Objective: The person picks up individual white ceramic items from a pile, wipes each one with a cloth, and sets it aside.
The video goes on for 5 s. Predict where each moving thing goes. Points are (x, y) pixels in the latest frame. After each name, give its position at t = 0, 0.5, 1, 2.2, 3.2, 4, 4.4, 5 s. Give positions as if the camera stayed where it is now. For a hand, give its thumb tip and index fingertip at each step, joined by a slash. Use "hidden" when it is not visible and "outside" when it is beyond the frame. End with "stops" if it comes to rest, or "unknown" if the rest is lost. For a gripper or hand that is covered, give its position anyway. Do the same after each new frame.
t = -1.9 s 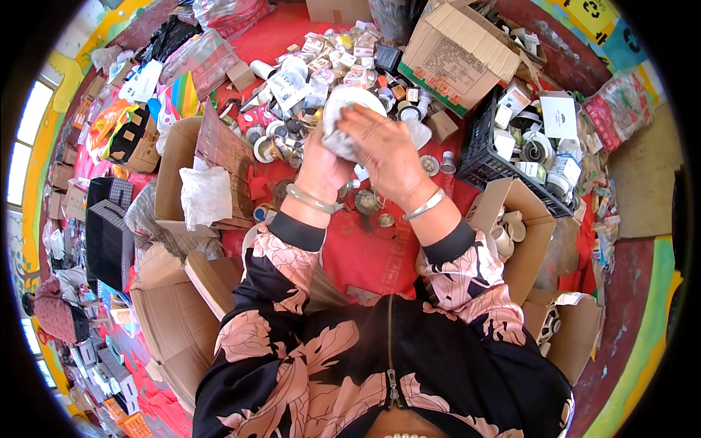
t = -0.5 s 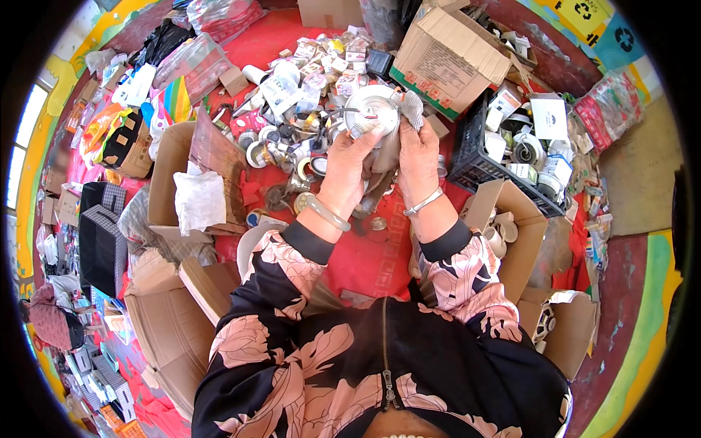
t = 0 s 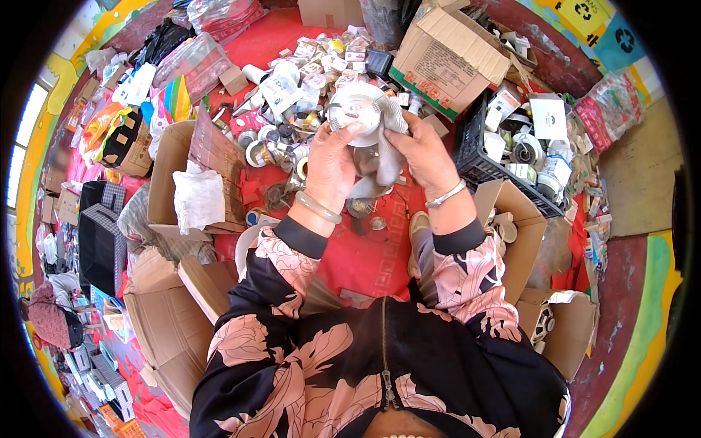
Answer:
white round downlight fixture: (357, 114) (358, 113) (382, 139) (374, 144) (382, 161) (381, 162) (349, 125) (357, 131)
grey wiping cloth: (383, 151) (432, 133) (430, 159) (415, 142) (406, 134) (402, 132) (440, 151) (399, 140)
left hand: (352, 126)/(351, 110) (349, 129)/(346, 103) (380, 159)/(379, 135) (373, 158)/(371, 131) (380, 171)/(378, 153) (377, 171)/(377, 149) (331, 136)/(328, 112) (351, 140)/(346, 118)
right hand: (388, 133)/(384, 118) (458, 102)/(444, 99) (417, 140)/(416, 126) (412, 138)/(409, 120) (409, 147)/(406, 141) (402, 142)/(397, 132) (438, 122)/(437, 114) (400, 138)/(391, 130)

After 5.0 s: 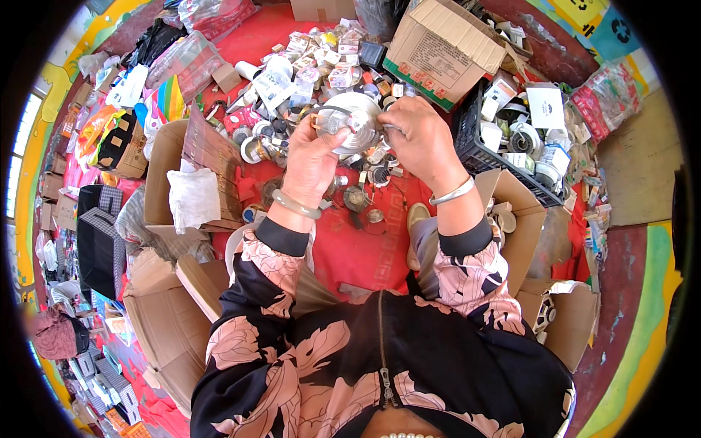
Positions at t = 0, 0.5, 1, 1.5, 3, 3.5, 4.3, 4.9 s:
white round downlight fixture: (349, 123) (360, 132) (335, 117) (339, 108) (343, 116) (340, 113) (332, 112) (340, 113)
grey wiping cloth: (392, 131) (414, 169) (444, 133) (361, 173) (371, 140) (375, 164) (362, 165) (367, 130)
left hand: (343, 132)/(338, 110) (357, 140)/(354, 121) (314, 116)/(319, 103) (328, 115)/(328, 96) (313, 110)/(335, 101) (309, 110)/(329, 99) stops
right hand: (394, 128)/(384, 121) (400, 145)/(392, 141) (464, 98)/(465, 94) (367, 123)/(363, 120) (377, 134)/(370, 125) (366, 140)/(359, 132) (362, 139)/(351, 130) (385, 128)/(377, 120)

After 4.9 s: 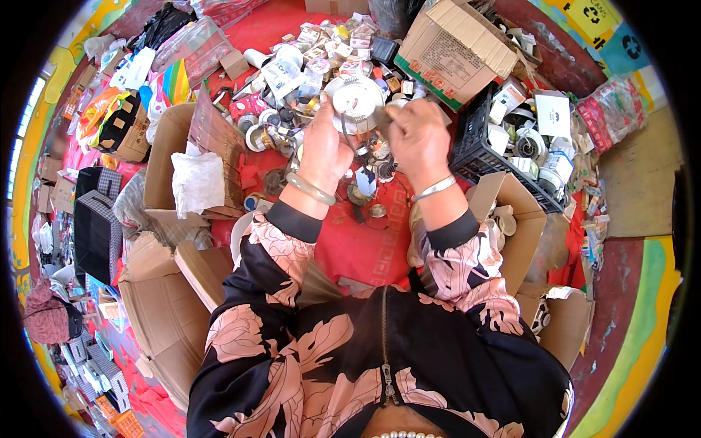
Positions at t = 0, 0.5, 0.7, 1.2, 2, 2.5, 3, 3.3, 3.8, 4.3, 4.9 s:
white round downlight fixture: (357, 104) (341, 97) (353, 97) (352, 96) (345, 94) (363, 96) (384, 109) (380, 118) (365, 148) (378, 131) (381, 131)
grey wiping cloth: (383, 123) (399, 135) (377, 138) (368, 137) (431, 130) (386, 138) (396, 169) (396, 171) (404, 178) stops
left hand: (324, 96)/(345, 88) (311, 96)/(330, 83) (326, 98)/(346, 85) (330, 101)/(356, 88) (316, 95)/(337, 84) (332, 98)/(352, 87) (353, 104)/(373, 103) (347, 113)/(361, 116) (349, 139)/(352, 144) (371, 139)/(374, 130) (375, 145)/(375, 123)
right hand: (401, 122)/(394, 113) (415, 110)/(416, 103) (377, 126)/(376, 116) (377, 131)/(370, 118) (452, 105)/(454, 93) (420, 110)/(407, 99) (411, 119)/(405, 111) (412, 120)/(405, 111) (396, 140)/(386, 131) (405, 123)/(397, 118) (420, 131)/(415, 127)

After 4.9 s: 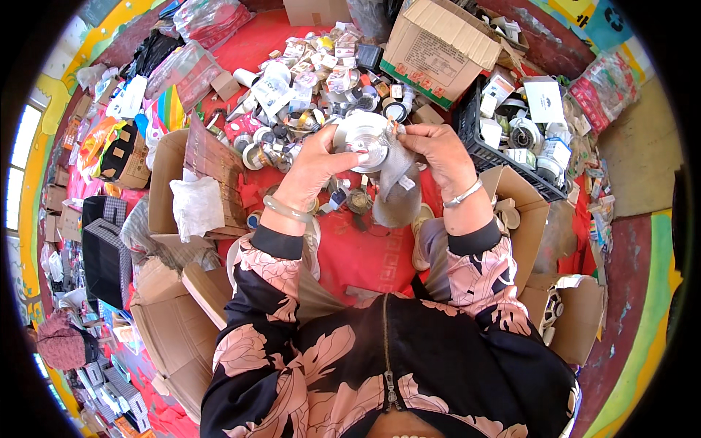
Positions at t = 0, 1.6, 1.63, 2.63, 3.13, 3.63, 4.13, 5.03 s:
white round downlight fixture: (364, 141) (357, 147) (356, 146) (323, 115) (330, 110) (312, 120) (301, 108) (281, 109)
grey wiping cloth: (398, 186) (426, 132) (424, 131) (419, 136) (359, 147) (347, 149) (352, 163) (339, 187)
left hand: (358, 155)/(358, 133) (357, 156)/(357, 136) (356, 154)/(356, 134) (297, 115)/(314, 105) (327, 119)/(342, 108) (306, 108)/(314, 105) (284, 103)/(297, 89) (248, 110)/(289, 87)
right hand: (404, 135)/(398, 132) (454, 96)/(446, 94) (449, 97)/(440, 94) (439, 105)/(424, 102) (365, 136)/(365, 126) (352, 141)/(354, 135) (368, 132)/(354, 127) (336, 161)/(329, 154)

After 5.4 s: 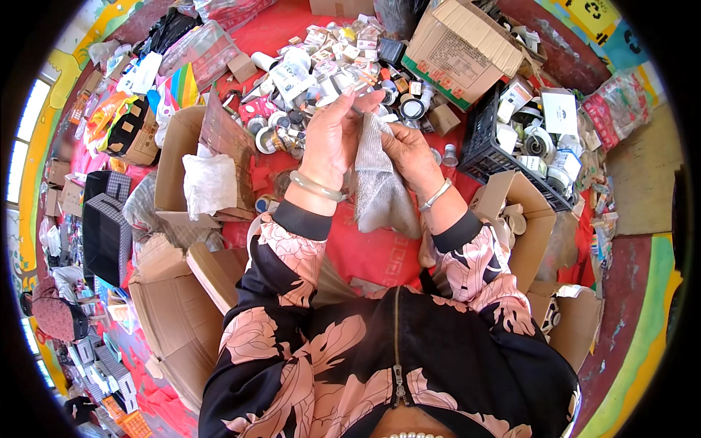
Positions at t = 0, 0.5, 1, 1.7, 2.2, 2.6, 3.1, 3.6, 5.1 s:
white round downlight fixture: (343, 99) (316, 83) (308, 81) (386, 90) (367, 106) (360, 102) (351, 100) (370, 109) (403, 142)
grey wiping cloth: (380, 181) (377, 171) (378, 167) (410, 123) (407, 134) (384, 128) (384, 165) (414, 141) (426, 139)
left hand: (342, 89)/(367, 87) (331, 86)/(349, 84) (330, 85)/(348, 82) (403, 146)/(406, 107) (337, 89)/(369, 80) (326, 94)/(358, 77) (321, 93)/(352, 75) (336, 96)/(370, 85) (413, 165)/(417, 149)
right hand: (376, 136)/(367, 139) (377, 147)/(365, 140) (404, 119)/(392, 118) (407, 115)/(413, 103) (417, 120)/(413, 108) (402, 134)/(393, 117) (398, 144)/(386, 131) (414, 125)/(404, 108) (436, 132)/(423, 121)

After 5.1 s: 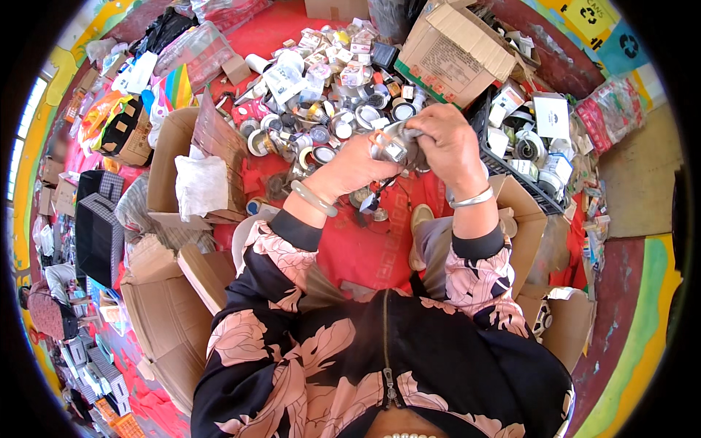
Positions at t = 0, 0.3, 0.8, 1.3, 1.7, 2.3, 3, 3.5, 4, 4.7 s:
white round downlight fixture: (391, 146) (387, 146) (374, 118) (382, 117) (382, 130) (385, 133) (384, 125) (387, 129) (388, 131) (380, 128)
grey wiping cloth: (414, 142) (408, 138) (425, 151) (405, 145) (412, 149) (395, 103) (437, 160) (419, 164) (441, 147) (435, 94)
left hand: (400, 169)/(405, 153) (394, 165)/(398, 146) (359, 137)/(372, 88) (376, 143)/(377, 99) (376, 152)/(384, 101) (399, 168)/(390, 100) (381, 161)/(380, 95) (386, 165)/(386, 99) (379, 164)/(381, 98) (373, 161)/(371, 96)
right hand: (424, 136)/(411, 125) (424, 130)/(413, 120) (459, 105)/(443, 103) (419, 115)/(419, 100) (423, 115)/(419, 101) (407, 121)/(400, 92) (444, 138)/(423, 127) (424, 140)/(410, 133) (455, 119)/(450, 95) (440, 122)/(428, 94)

